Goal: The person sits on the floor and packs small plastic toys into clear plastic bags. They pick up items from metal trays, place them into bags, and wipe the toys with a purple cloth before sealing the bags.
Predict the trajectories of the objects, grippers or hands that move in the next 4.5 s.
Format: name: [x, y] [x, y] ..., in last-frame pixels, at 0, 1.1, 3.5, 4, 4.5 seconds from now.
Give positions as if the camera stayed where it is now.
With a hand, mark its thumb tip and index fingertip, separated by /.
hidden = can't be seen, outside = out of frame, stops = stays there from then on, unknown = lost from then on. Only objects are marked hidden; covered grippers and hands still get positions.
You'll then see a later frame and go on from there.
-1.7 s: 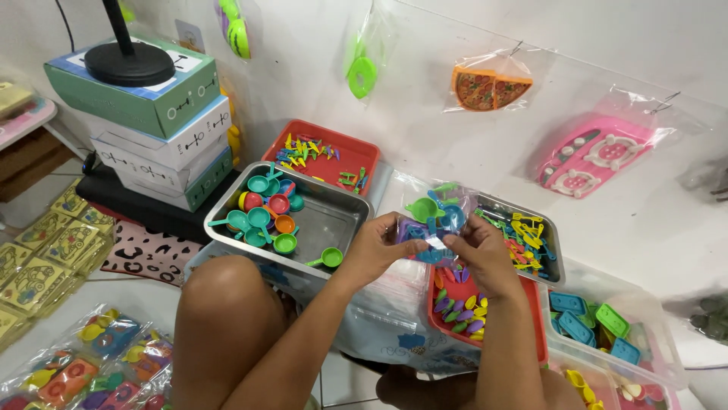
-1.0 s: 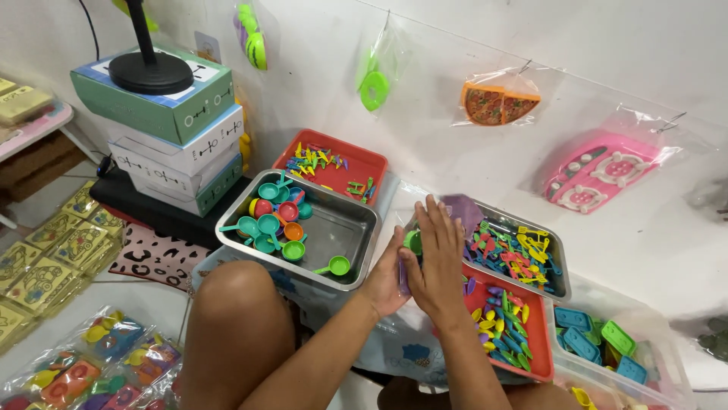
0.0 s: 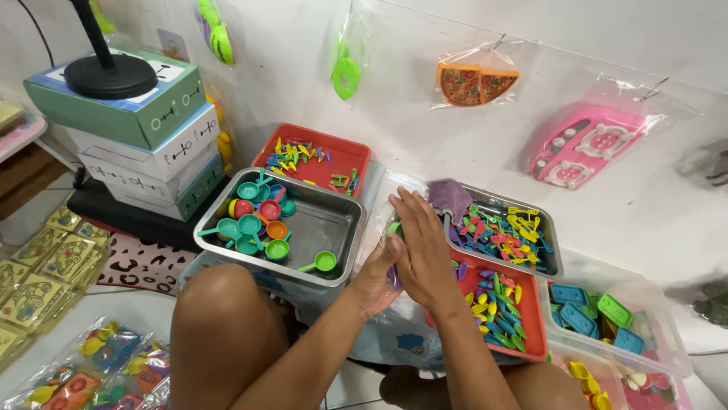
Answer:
clear bag of colorful toys: [394, 246] [429, 237] outside outside outside
left hand: [399, 237]/[420, 224] [431, 256]/[424, 211] outside outside [187, 125]/[174, 100]
right hand: [390, 237]/[390, 198] [442, 254]/[444, 230] unknown

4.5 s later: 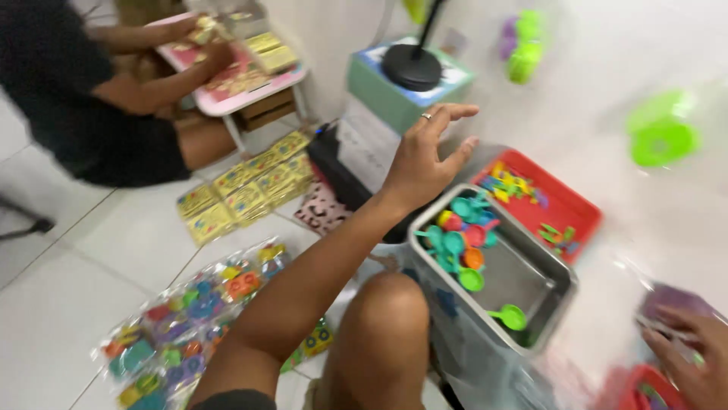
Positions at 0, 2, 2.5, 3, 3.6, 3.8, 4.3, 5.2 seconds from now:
purple cloth: [673, 307] [673, 307] [673, 307] [674, 305] outside [700, 308] [717, 343] outside
purple toy stove with orange burners: hidden outside outside [697, 305] [695, 313] [685, 308] outside outside
right hand: [660, 347]/[665, 325] outside outside [658, 312]/[677, 309] outside outside outside outside

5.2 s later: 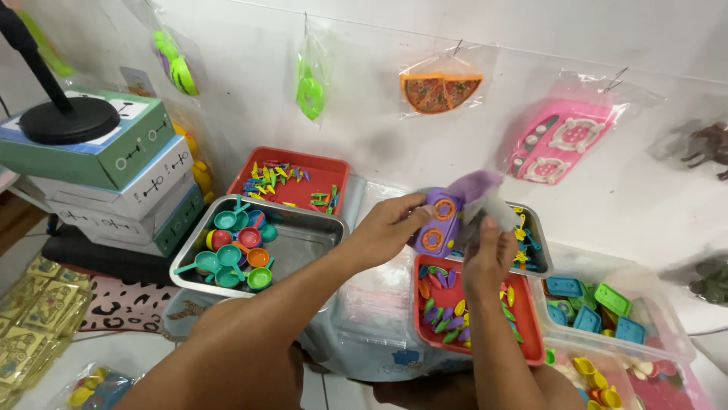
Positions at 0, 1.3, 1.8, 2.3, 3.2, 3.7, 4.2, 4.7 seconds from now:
purple cloth: [482, 203] [423, 252] [442, 219] [432, 239] [447, 229] [447, 232] [450, 235] [393, 238]
purple toy stove with orange burners: [439, 222] [390, 242] [417, 215] [403, 224] [408, 235] [413, 232] [395, 248] [382, 222]
left hand: [434, 215]/[444, 219] [401, 245]/[412, 233] [407, 212]/[416, 210] [392, 226]/[398, 221] [407, 235]/[401, 231] [418, 242]/[409, 213] [395, 232]/[397, 211] [371, 226]/[394, 205]
right hand: [491, 229]/[485, 217] [424, 227]/[418, 236] [435, 214]/[439, 196] [422, 235]/[423, 220] [437, 239]/[438, 222] [438, 239]/[442, 225] [470, 233]/[449, 244] [397, 262]/[390, 243]

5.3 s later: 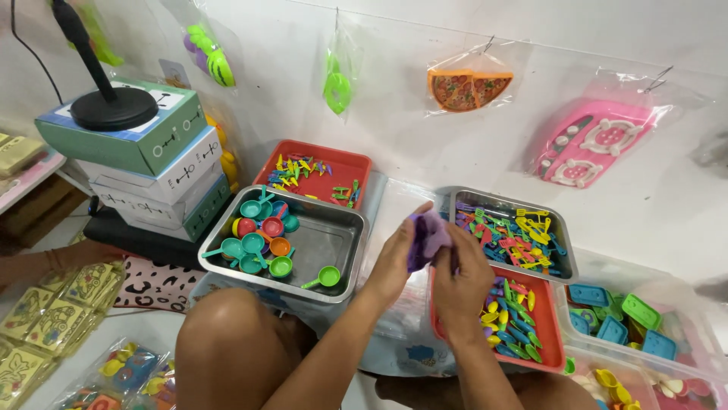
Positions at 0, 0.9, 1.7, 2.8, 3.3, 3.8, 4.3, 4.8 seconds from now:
purple cloth: [430, 237] [457, 239] [478, 234] [372, 225] [380, 225] [447, 248] [418, 228] [463, 223]
purple toy stove with orange burners: [416, 243] [398, 227] [413, 242] [396, 244] stops
small green toy pot: hidden hidden hidden hidden [633, 374] [595, 250] [423, 218] [483, 233]
left hand: [407, 221]/[429, 206] [393, 217]/[398, 195] [440, 240]/[417, 214] [377, 210]/[373, 205] [383, 209]/[384, 204] [452, 235]/[449, 246] [444, 209]/[441, 225] [469, 250]/[462, 229]
right hand: [437, 247]/[430, 232] [462, 237]/[459, 230] [492, 237]/[488, 226] [613, 376]/[614, 379] [613, 379]/[617, 387] [551, 248]/[555, 231] [441, 231]/[451, 202] [473, 240]/[501, 217]

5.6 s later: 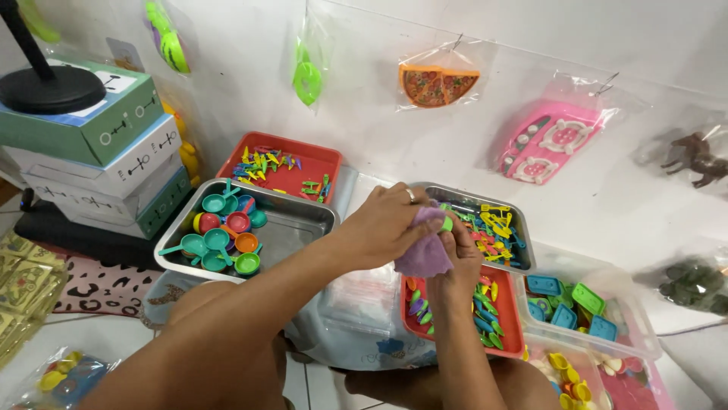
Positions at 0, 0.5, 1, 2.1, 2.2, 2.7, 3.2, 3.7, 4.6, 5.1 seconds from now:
purple cloth: [424, 244] [421, 225] [417, 222] [378, 185] [376, 187] [378, 186] [382, 188] [405, 206] [405, 237] [414, 230]
small green toy pot: [445, 223] [434, 221] [414, 239] [386, 229] [388, 231] [386, 229] [386, 229] hidden hidden hidden
red toy utensil set: hidden hidden hidden hidden hidden [448, 231] [471, 230] [419, 220] [421, 256] [419, 260]
left hand: [439, 226]/[428, 224] [386, 187]/[427, 207] [411, 218]/[403, 249] [383, 163]/[380, 165] [377, 168]/[377, 170] [374, 157]/[372, 165] [378, 164]/[381, 170] [395, 173]/[417, 190] [418, 217]/[407, 226] [411, 228]/[414, 222]
right hand: [442, 231]/[445, 213] [429, 233]/[446, 234] [400, 243]/[421, 221] [378, 239]/[397, 232] [377, 239]/[395, 231] [462, 240]/[450, 231] [465, 217]/[469, 211] [444, 214]/[442, 213] [426, 228]/[430, 212] [468, 219]/[438, 216]

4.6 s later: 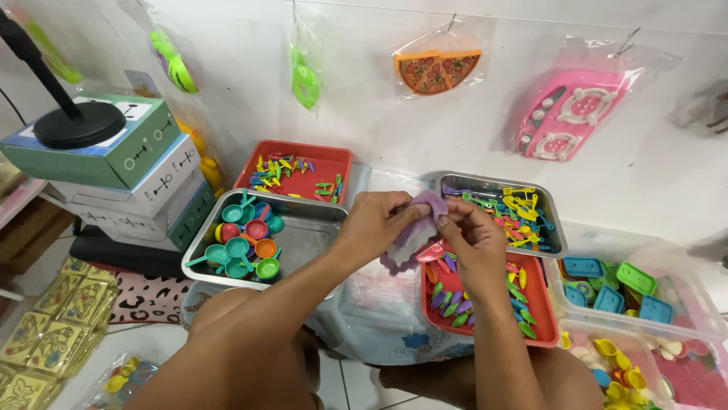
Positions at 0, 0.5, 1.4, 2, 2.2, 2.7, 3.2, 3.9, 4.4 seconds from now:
purple cloth: [414, 231] [423, 223] [409, 195] [412, 222] [417, 216] [415, 210] [413, 220] [414, 223] [419, 218]
red toy utensil set: [432, 249] [429, 253] [458, 205] [444, 203] [447, 201] [444, 204] [452, 200] [441, 192] [447, 194]
left hand: [425, 210]/[416, 220] [420, 221]/[423, 215] [407, 187]/[411, 181] [436, 221]/[414, 216] [440, 217]/[425, 217] [430, 225]/[416, 208] [430, 223]/[425, 215] [431, 223]/[425, 211] [439, 219]/[431, 223]
right hand: [435, 220]/[438, 204] [477, 208]/[446, 207] [478, 208]/[480, 201] [444, 218]/[448, 207] [449, 218]/[450, 207] [439, 227]/[442, 215] [464, 215]/[463, 205] [443, 222]/[442, 215] [437, 227]/[441, 220]

